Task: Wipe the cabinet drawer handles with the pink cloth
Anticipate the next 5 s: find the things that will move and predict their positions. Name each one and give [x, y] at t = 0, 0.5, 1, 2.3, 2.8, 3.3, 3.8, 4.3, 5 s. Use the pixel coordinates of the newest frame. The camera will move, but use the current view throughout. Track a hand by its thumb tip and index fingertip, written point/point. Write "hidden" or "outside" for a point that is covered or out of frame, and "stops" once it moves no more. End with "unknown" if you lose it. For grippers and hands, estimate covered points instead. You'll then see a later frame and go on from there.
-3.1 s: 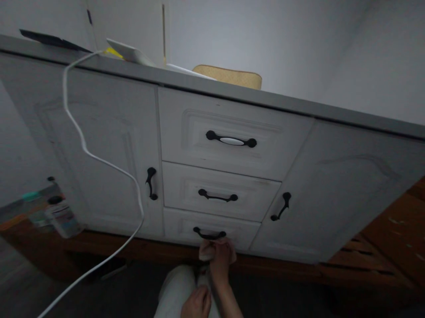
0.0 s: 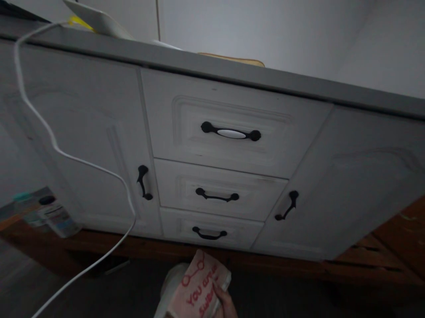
pink cloth with red lettering: [201, 285] [198, 286] [200, 286] [199, 280] [202, 282] [201, 283] [199, 281] [195, 281] [190, 285]
right hand: [217, 284]/[209, 276] [212, 283]/[205, 272] [213, 283]/[206, 272] [215, 280]/[206, 274] [213, 284]/[209, 271] [204, 285]/[206, 267] [209, 277]/[205, 268] [208, 278]/[204, 268] [197, 282]/[201, 265]

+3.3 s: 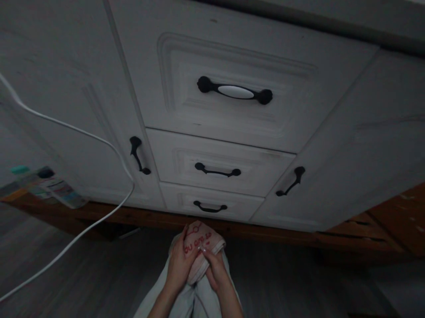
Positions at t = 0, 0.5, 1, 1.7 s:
pink cloth with red lettering: [202, 247] [201, 246] [197, 246] [192, 249]
left hand: [197, 245]/[186, 227] [200, 253]/[206, 240] [200, 276]/[209, 255] [194, 284]/[206, 261]

